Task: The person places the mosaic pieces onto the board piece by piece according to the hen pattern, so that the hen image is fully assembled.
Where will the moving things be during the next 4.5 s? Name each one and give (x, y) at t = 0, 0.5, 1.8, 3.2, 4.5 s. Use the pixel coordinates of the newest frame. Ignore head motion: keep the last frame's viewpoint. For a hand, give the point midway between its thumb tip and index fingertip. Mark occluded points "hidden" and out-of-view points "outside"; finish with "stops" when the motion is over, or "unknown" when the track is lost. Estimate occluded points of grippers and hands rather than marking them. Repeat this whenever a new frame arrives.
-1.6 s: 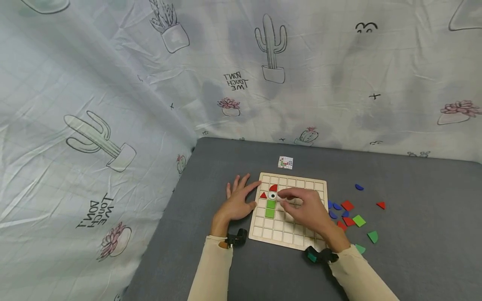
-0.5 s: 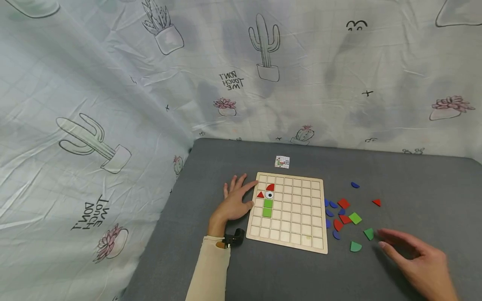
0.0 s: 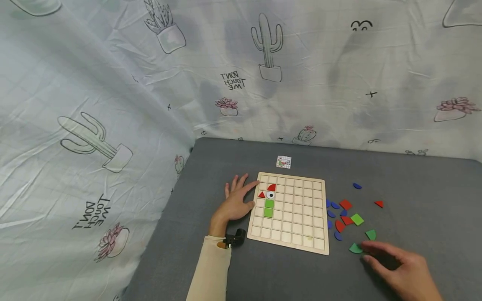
dark green quarter-circle piece: (355, 248) (353, 249) (277, 223) (268, 222) (268, 222)
right hand: (361, 253) (354, 252) (277, 226) (281, 225) (363, 221)

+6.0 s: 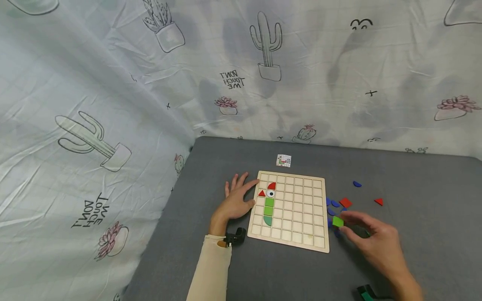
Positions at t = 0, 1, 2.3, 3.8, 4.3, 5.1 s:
light green square piece: (338, 222) (280, 223) (276, 223) stops
dark green quarter-circle piece: (370, 233) (370, 233) (370, 233) (375, 243) (377, 244) (371, 241)
right hand: (340, 224) (280, 225) (294, 223) (382, 245) (381, 248) (368, 239)

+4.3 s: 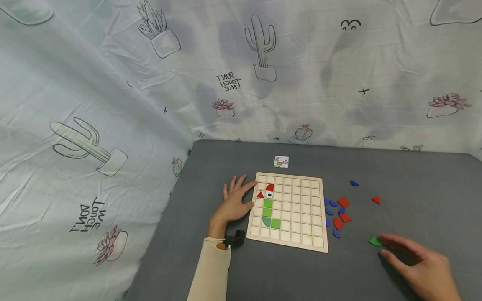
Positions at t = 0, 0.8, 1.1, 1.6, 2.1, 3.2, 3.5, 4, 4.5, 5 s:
dark green quarter-circle piece: (376, 242) (370, 239) (345, 231) (307, 227) (289, 225) (282, 228) stops
right hand: (380, 246) (367, 237) (342, 230) (302, 228) (283, 228) (294, 227) (332, 230) (356, 226) (343, 223) (344, 219)

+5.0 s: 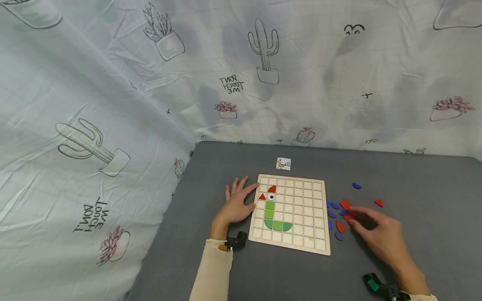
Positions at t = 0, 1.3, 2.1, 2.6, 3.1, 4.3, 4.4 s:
red quarter-circle piece: (349, 217) (355, 214) (288, 215) (278, 215) stops
right hand: (348, 217) (355, 214) (288, 217) (274, 216) (274, 215) (319, 231) (334, 235)

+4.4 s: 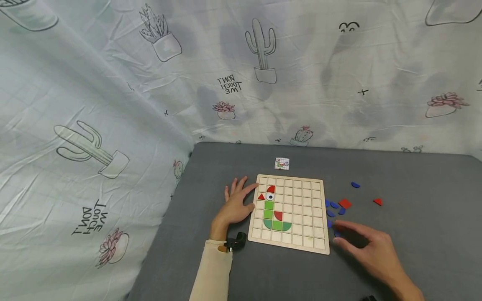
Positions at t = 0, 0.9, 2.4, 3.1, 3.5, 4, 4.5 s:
red square piece: (345, 204) (343, 204) (349, 213) (304, 216) (288, 217) stops
right hand: (333, 233) (341, 203) (353, 213) (307, 216) (288, 218) (285, 218) (313, 225)

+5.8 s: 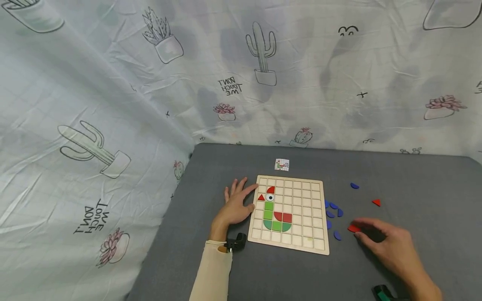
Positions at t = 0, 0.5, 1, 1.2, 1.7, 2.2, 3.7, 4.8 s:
red quarter-circle piece: (354, 228) (352, 228) (334, 221) (319, 218) (299, 218) stops
right hand: (355, 229) (347, 228) (329, 222) (315, 220) (293, 220) (292, 218) (383, 202) (377, 203)

